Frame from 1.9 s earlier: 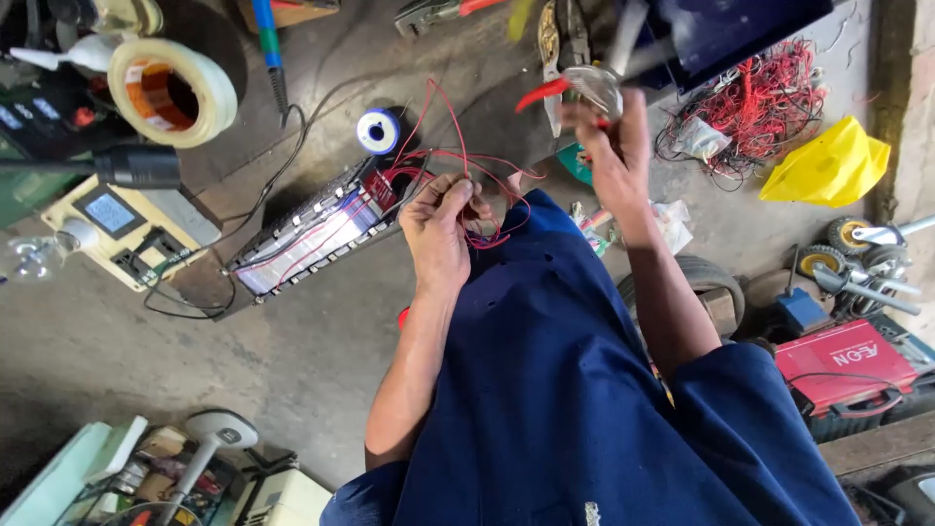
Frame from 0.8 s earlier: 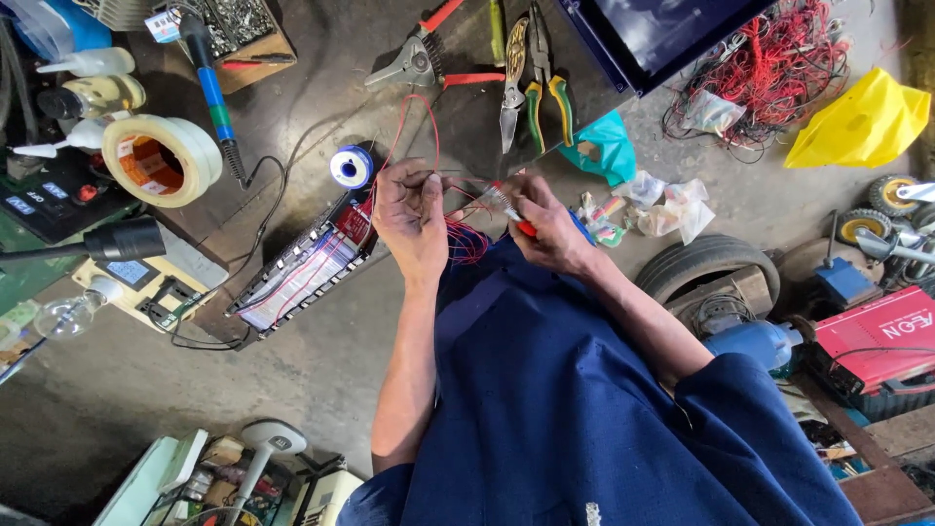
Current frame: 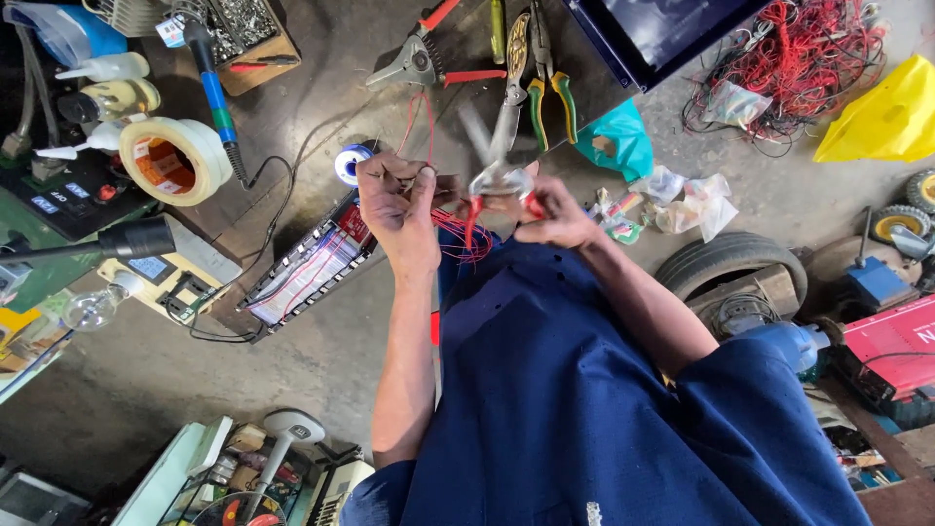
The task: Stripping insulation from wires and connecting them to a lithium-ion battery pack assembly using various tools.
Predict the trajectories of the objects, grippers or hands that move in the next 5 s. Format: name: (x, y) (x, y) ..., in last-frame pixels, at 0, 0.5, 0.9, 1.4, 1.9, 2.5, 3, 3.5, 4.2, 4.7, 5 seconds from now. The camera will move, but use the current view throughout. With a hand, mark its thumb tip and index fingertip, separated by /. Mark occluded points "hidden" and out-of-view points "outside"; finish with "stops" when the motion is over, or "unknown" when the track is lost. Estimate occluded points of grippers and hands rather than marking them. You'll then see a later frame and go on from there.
red-handled snips: (497, 175) (488, 148) (468, 110) (501, 125) (491, 187) (506, 191) (812, 254) (604, 165) (539, 72) (533, 76) (529, 78)
thin red wire: (430, 153) (444, 151) (429, 135) (450, 149) (442, 147) (449, 188) (453, 201) (453, 201) (440, 223) (409, 220) (420, 230)
left hand: (429, 169)/(407, 171) (440, 161)/(424, 161) (421, 143)/(406, 147) (442, 163)/(425, 165) (431, 163)/(417, 166) (438, 171)/(421, 173) (829, 208)/(825, 187) (511, 102)/(503, 95) (506, 241)/(513, 231) (397, 246)/(398, 243) (412, 248)/(410, 238)
right hand: (504, 234)/(513, 202) (502, 190)/(492, 156) (489, 181)/(485, 101) (499, 188)/(499, 180) (502, 213)/(505, 205) (502, 214)/(501, 187) (800, 253)/(808, 253) (590, 195)/(614, 131) (472, 123)/(448, 63) (517, 173)/(514, 120) (528, 199)/(522, 152)

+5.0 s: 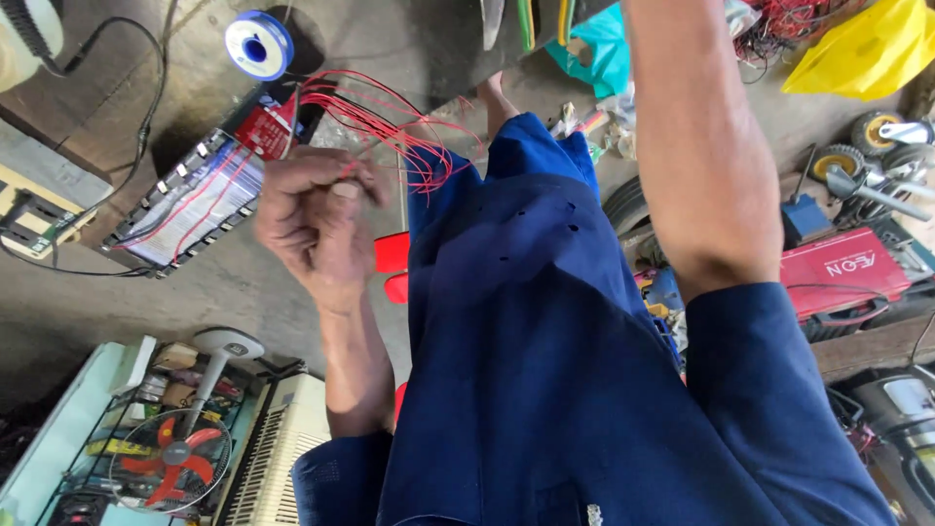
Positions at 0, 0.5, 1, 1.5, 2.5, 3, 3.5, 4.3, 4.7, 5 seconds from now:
wire stripper with orange handles: hidden (491, 212) (475, 220) (469, 213) (473, 209) (469, 192) (467, 122) outside stops
thin red wire: (359, 158) (426, 165) (417, 175) (410, 170) (412, 174) (416, 162) (384, 161) (284, 255) (354, 268) (414, 235)
left hand: (347, 190)/(345, 173) (434, 180)/(434, 174) (438, 199)/(439, 195) (430, 197)/(427, 200) (432, 196)/(432, 200) (431, 177)/(432, 182) (376, 174)/(383, 188) (296, 254)/(321, 267) (358, 260)/(357, 273) (409, 228)/(407, 245)
right hand: (507, 120)/(503, 51) (475, 237)/(480, 255) (468, 246)/(469, 264) (463, 237)/(465, 252) (461, 246)/(472, 251) (448, 237)/(465, 229) (441, 96)/(444, 136) (274, 297)/(264, 288) (346, 274)/(357, 278) (417, 233)/(418, 237)

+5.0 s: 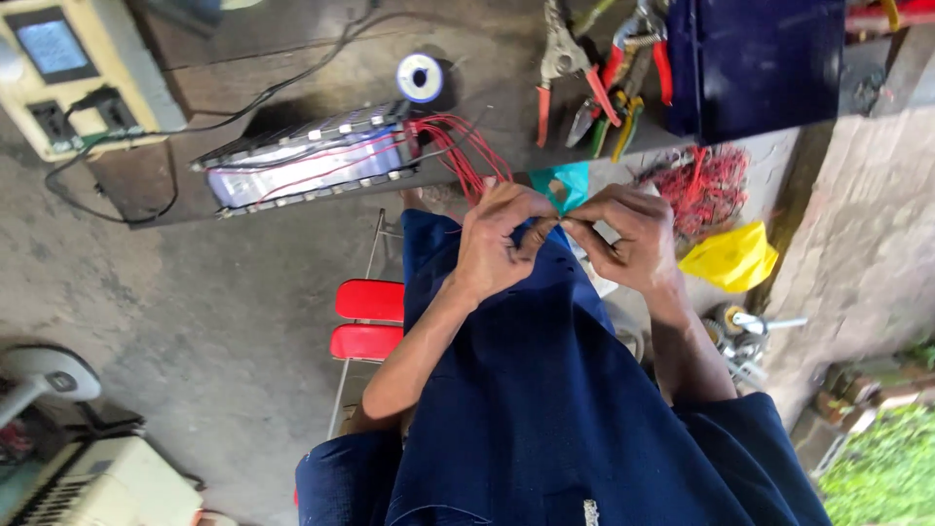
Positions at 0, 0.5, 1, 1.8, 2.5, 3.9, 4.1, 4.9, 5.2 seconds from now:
thin red wire: (555, 218) (557, 142) (477, 45) (285, 211) (225, 184) (232, 177) (217, 174) (222, 167) (222, 166)
left hand: (551, 213)/(556, 221) (545, 144)/(550, 144) (473, 44)/(461, 65) (248, 213)/(249, 209) (239, 190)/(239, 190) (214, 180)/(221, 190) (180, 179)/(190, 178) (201, 161)/(179, 163) (198, 164)/(180, 164)
right hand: (564, 214)/(565, 217) (566, 136)/(581, 147) (501, 32)/(529, 43) (213, 178)/(251, 174) (204, 182)/(219, 172) (241, 193)/(239, 184) (237, 180)/(239, 178) (247, 177)/(252, 189) (257, 179)/(261, 194)

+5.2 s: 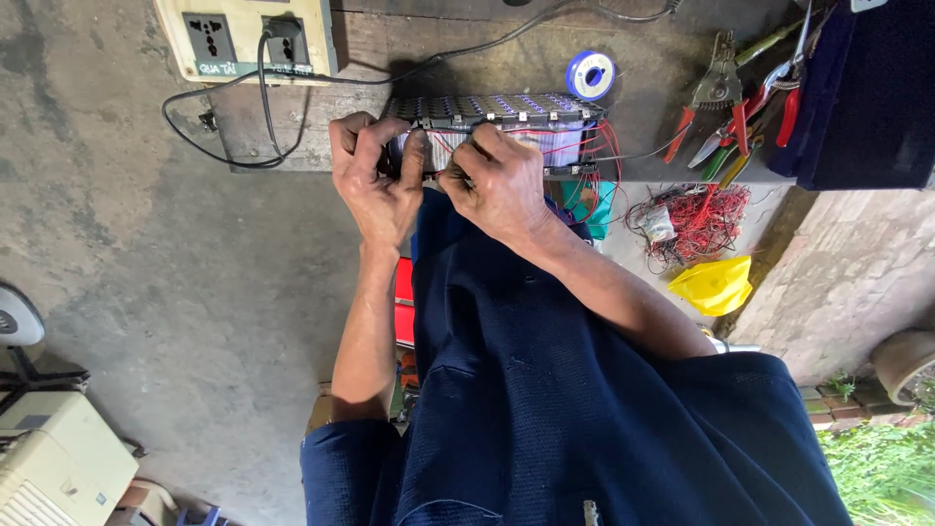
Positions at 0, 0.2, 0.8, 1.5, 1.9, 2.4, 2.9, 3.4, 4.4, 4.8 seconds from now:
left hand: (414, 130)/(405, 127) (413, 128)/(405, 123) (417, 128)/(423, 115) (434, 149)/(433, 156) (428, 143)/(429, 146) (419, 144)/(414, 151) (405, 138)/(402, 107) (412, 134)/(421, 116) (417, 147)/(421, 132) (417, 136)/(423, 125)
right hand: (462, 155)/(467, 172) (461, 161)/(466, 175) (456, 163)/(463, 165) (459, 164)/(464, 176) (453, 162)/(455, 170) (444, 159)/(449, 165) (452, 156)/(456, 162) (449, 152)/(453, 155) (446, 148)/(455, 144) (447, 145)/(451, 143)

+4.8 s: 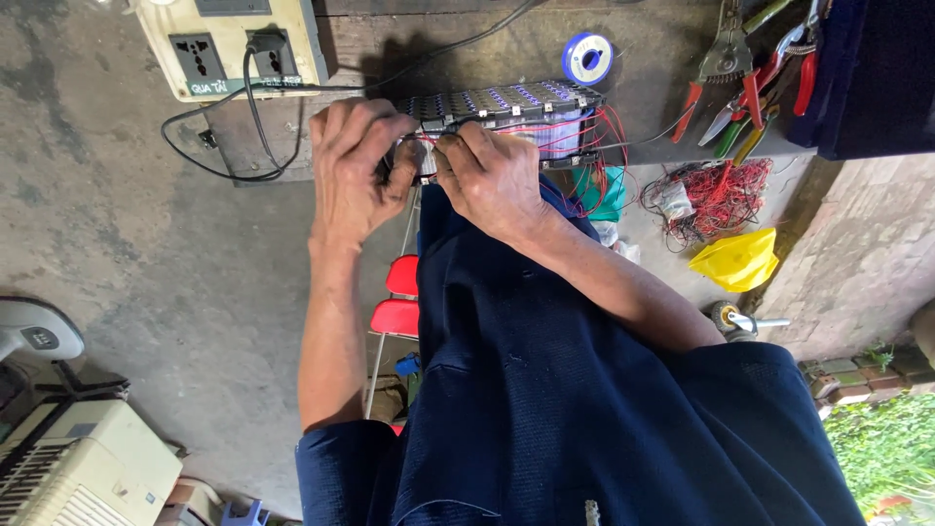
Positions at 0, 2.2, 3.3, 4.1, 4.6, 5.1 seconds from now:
lithium-ion battery pack: (492, 123) (492, 123) (492, 123) (491, 136) (585, 133) (604, 131)
blue-handled soldering iron: hidden outside (705, 428) (667, 396) (712, 346) (706, 350)
thin red wire: (430, 136) (595, 125) stops
left hand: (409, 141)/(414, 128) (270, 150)/(270, 137) (363, 103)/(392, 95) (419, 187)/(390, 95) (510, 184)/(494, 110) (522, 182)/(523, 101)
right hand: (439, 147)/(443, 145) outside (716, 477)/(713, 453) (651, 443)/(659, 427) (703, 394)/(704, 377) (700, 399)/(702, 382)

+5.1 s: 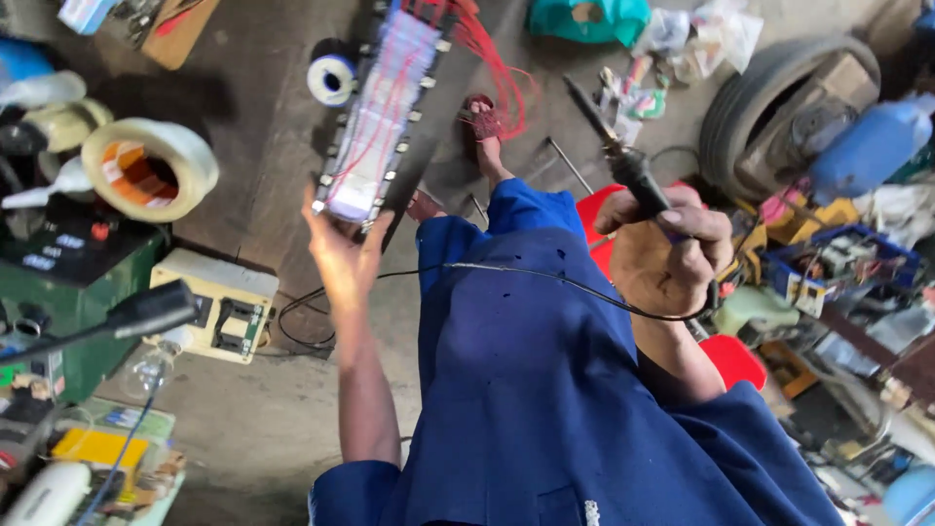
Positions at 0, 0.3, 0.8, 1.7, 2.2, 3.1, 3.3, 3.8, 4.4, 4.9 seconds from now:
blue-handled soldering iron: (643, 187) (678, 188) (724, 169) (430, 301) (403, 230) (386, 224) (377, 230) (391, 219) (394, 217) (406, 216)
blue solder spool: (332, 80) (332, 80) (297, 93) (347, 332) (272, 253) (275, 220) (275, 220) (277, 219) (279, 217) (264, 222)
left hand: (388, 214)/(312, 183) (296, 174)/(283, 144) (316, 101)/(309, 66) (328, 327)/(324, 320) (270, 241)/(268, 245) (280, 209)/(279, 209) (275, 210)/(277, 205) (270, 205)/(276, 214) (273, 204)/(277, 210) (259, 210)/(263, 214)
right hand: (688, 244)/(671, 225) (721, 248)/(694, 220) (762, 224)/(738, 200) (446, 333)/(432, 312) (389, 230)/(389, 218) (351, 225)/(374, 214) (338, 234)/(369, 229) (355, 223)/(365, 203) (361, 222)/(370, 201) (373, 223)/(381, 204)

